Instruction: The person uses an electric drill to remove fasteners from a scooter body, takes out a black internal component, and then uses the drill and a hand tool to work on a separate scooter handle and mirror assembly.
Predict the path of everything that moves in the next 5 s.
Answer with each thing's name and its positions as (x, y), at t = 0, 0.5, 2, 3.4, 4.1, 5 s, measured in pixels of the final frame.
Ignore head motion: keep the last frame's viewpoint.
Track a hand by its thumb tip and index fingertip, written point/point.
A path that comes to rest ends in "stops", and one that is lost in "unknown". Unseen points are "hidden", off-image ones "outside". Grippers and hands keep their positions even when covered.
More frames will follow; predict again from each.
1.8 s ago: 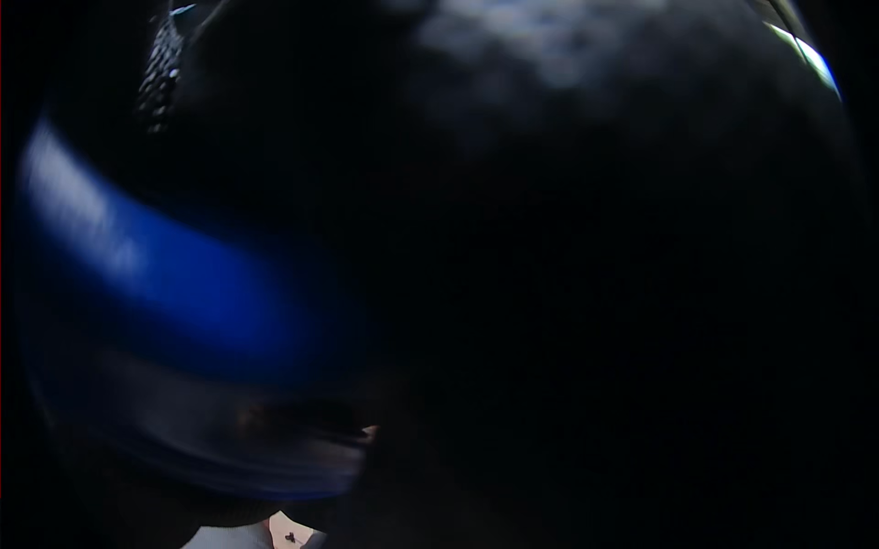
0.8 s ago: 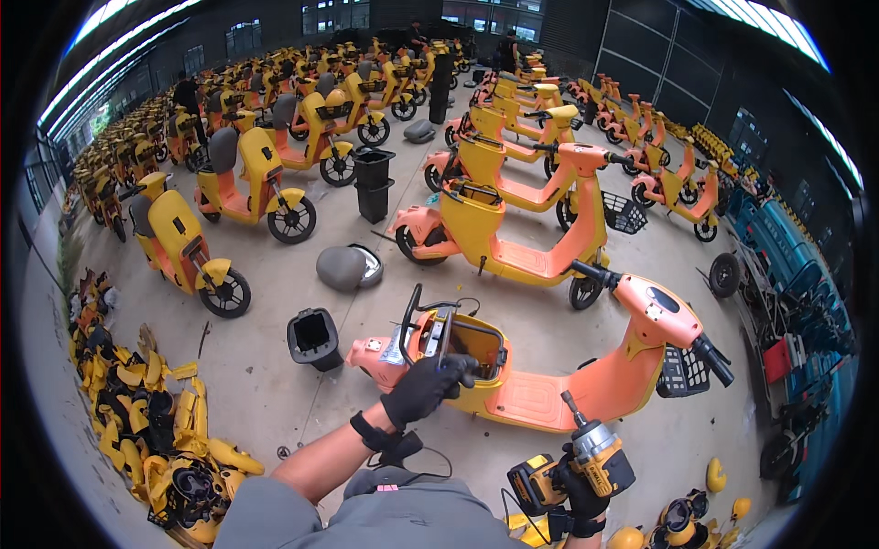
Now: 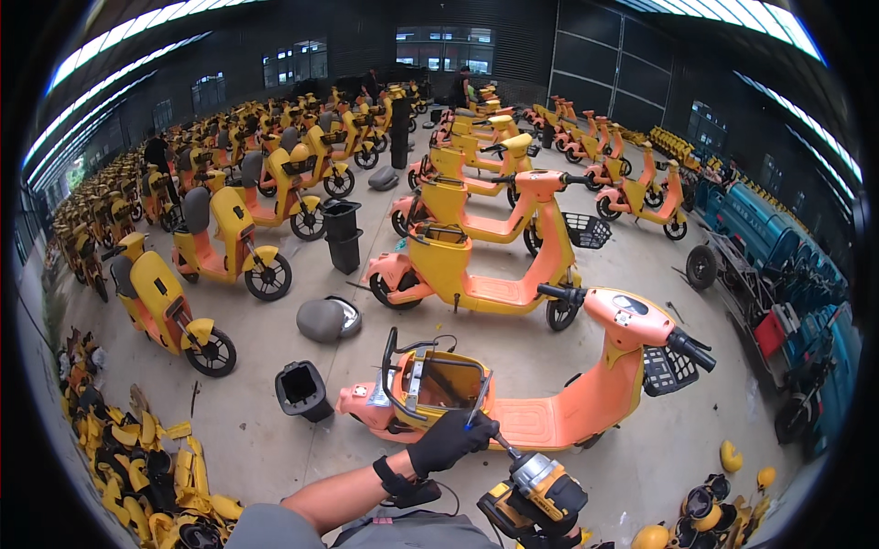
yellow and black cordless drill: (540, 490) (538, 487) (458, 321) (436, 340) (414, 321) (424, 326)
blue-handled screwdriver: (477, 405) (468, 404) hidden (271, 464) (283, 477) (282, 466)
left hand: (496, 426)/(491, 435) (491, 419)/(492, 430) (280, 493)/(277, 495) (294, 472)/(296, 476) (299, 481)/(304, 485) (295, 470)/(300, 474)
right hand: (514, 498)/(521, 480) (509, 498)/(516, 479) (447, 340)/(447, 327) (432, 354)/(432, 350) (412, 336)/(414, 339) (423, 340)/(424, 342)

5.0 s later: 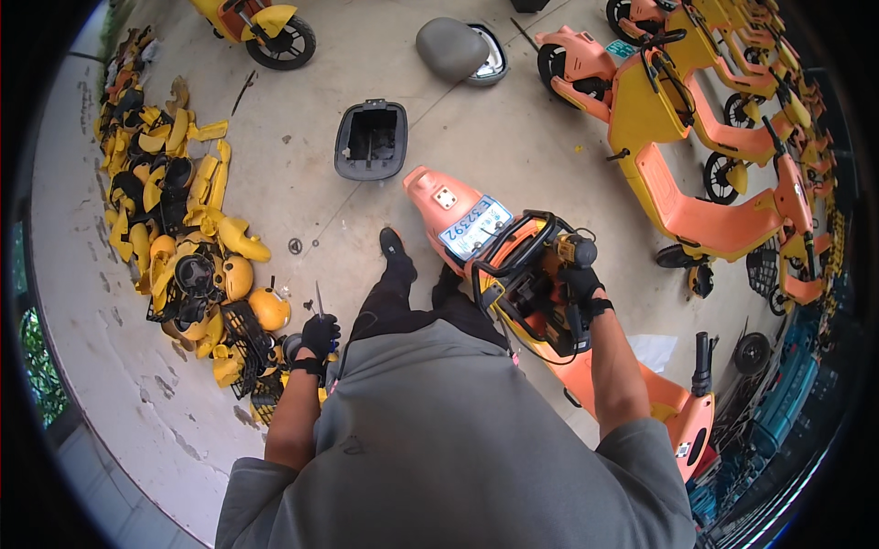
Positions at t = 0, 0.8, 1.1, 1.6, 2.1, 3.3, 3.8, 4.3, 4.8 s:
yellow and black cordless drill: (574, 258) (577, 264) (579, 266) (592, 340) (574, 410) (598, 358) (577, 289) (569, 260) (569, 244)
blue-handled screwdriver: (320, 305) (324, 299) (323, 294) (545, 300) (498, 231) (372, 144) (324, 308) (353, 289) (343, 319)
left hand: (333, 317)/(336, 320) (335, 312)/(339, 316) (335, 307)/(338, 311) (533, 320)/(528, 317) (534, 238)/(534, 230) (389, 175)/(384, 173) (335, 331)/(331, 330) (360, 303)/(363, 309) (353, 339)/(353, 340)
right hand: (560, 275)/(559, 271) (560, 281)/(557, 274) (560, 283)/(558, 272) (569, 345)/(575, 334) (557, 406)/(567, 402) (574, 360)/(582, 351) (559, 308)/(564, 293) (556, 281)/(554, 265) (558, 269)/(557, 265)

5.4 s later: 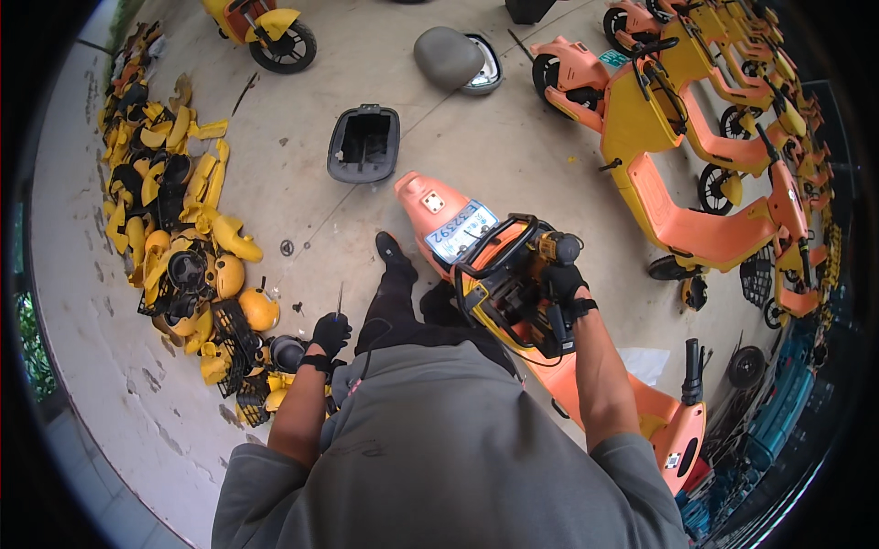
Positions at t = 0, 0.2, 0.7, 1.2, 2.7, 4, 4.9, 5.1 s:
yellow and black cordless drill: (558, 254) (562, 257) (566, 285) (563, 381) (553, 387) (389, 182) (342, 242) (312, 274)
blue-handled screwdriver: (339, 305) (335, 305) (393, 269) (545, 253) (491, 240) (232, 267) (253, 84) (291, 54)
left hand: (345, 315)/(347, 322) (340, 315)/(343, 322) (404, 289)/(404, 287) (539, 267)/(535, 253) (491, 266)/(486, 250) (228, 275)/(226, 278) (248, 97)/(250, 98) (276, 72)/(277, 70)
right hand: (542, 272)/(540, 270) (545, 276)/(543, 274) (548, 301)/(551, 285) (542, 382)/(547, 374) (529, 387)/(538, 377) (373, 193)/(381, 176) (319, 238)/(331, 240) (294, 257)/(298, 266)

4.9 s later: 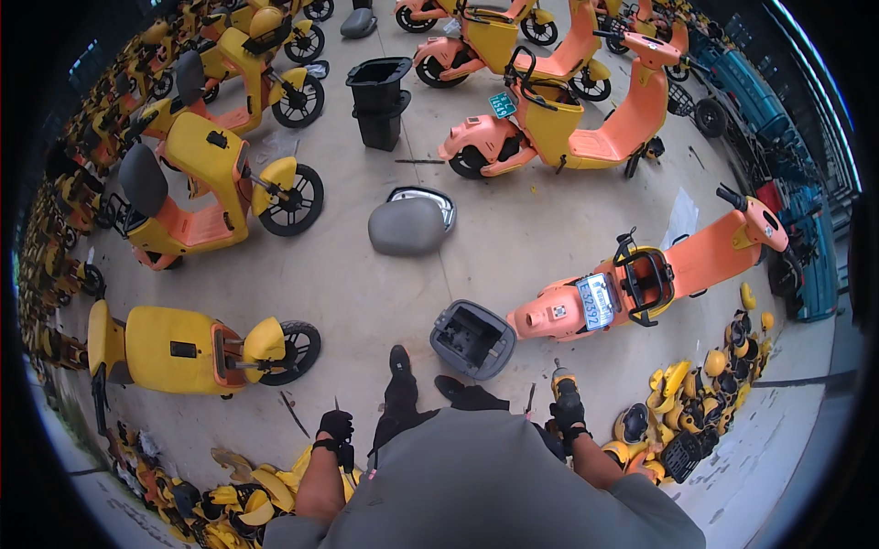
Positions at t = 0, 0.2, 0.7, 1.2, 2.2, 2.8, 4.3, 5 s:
yellow and black cordless drill: (564, 391) (561, 427) (520, 488) (495, 506) (535, 407) (585, 310) (608, 206) (633, 161)
blue-handled screwdriver: (336, 406) (328, 355) (422, 303) hidden hidden (508, 200) (488, 169) (452, 160)
black plastic under-seat storage bin: (472, 339) (472, 339) (472, 339) (483, 340) (502, 239) (543, 191) (554, 180) (554, 180)
left hand: (348, 417)/(349, 416) (339, 379)/(335, 376) (426, 328)/(422, 319) (480, 310)/(480, 305) (481, 233)/(477, 235) (523, 193)/(521, 198) (482, 175)/(485, 181) (453, 167)/(453, 171)
right hand: (552, 408)/(556, 400) (540, 437)/(545, 437) (500, 490)/(515, 484) (476, 496)/(488, 497) (517, 399)/(526, 402) (577, 308)/(581, 312) (617, 211)/(614, 210) (625, 161)/(628, 162)

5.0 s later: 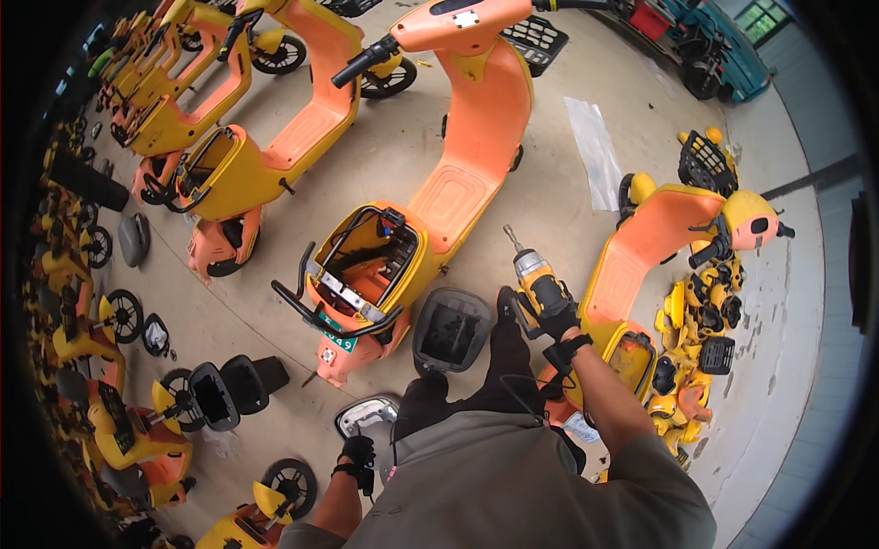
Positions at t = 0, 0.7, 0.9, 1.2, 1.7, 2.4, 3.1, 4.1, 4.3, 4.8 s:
yellow and black cordless drill: (538, 287) (458, 187) (443, 191) (442, 207) stops
blue-handled screwdriver: (358, 431) (436, 471) (439, 460) (439, 449) (439, 441) (440, 435) (445, 432) (433, 423) (426, 423) hidden
left hand: (368, 439)/(372, 441) (454, 475)/(455, 470) (457, 464)/(458, 459) (456, 453)/(455, 447) (461, 447)/(457, 440) (465, 443)/(458, 434) (471, 442)/(461, 431) (459, 431)/(453, 421) (451, 432)/(447, 423) (414, 429)/(412, 427)
right hand: (530, 304)/(533, 293) (454, 206)/(459, 202) (441, 209)/(447, 204) (441, 222)/(444, 210) (449, 228)/(451, 212) (451, 231)/(454, 214) (448, 230)/(451, 217) (483, 238)/(484, 212) (497, 248)/(500, 229) (616, 317)/(623, 321)

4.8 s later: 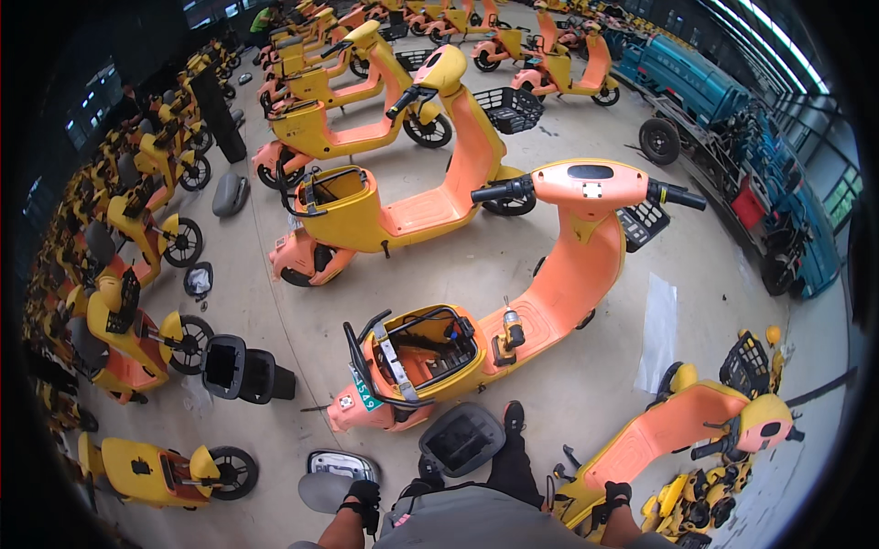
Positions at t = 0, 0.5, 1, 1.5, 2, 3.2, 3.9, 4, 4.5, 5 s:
blue-handled screwdriver: hidden hidden hidden hidden hidden hidden (440, 445) (443, 434) (343, 411) (349, 379)
black metal scooter rear grab handle: hidden outside outside outside (583, 451) (542, 430) (545, 443) (545, 443) hidden hidden
left hand: (381, 499)/(379, 497) (375, 458)/(378, 451) (375, 451)/(388, 448) (372, 455)/(370, 453) (357, 483)/(362, 482) (356, 541)/(351, 537) (438, 459)/(436, 453) (443, 451)/(442, 447) (357, 419)/(356, 414) (360, 391)/(366, 397)
right hand: (609, 483)/(613, 489) outside outside outside (614, 447)/(611, 451) (540, 441)/(540, 441) (503, 439)/(495, 439) (471, 447)/(463, 445) (439, 437)/(438, 435) (433, 430)/(430, 427)

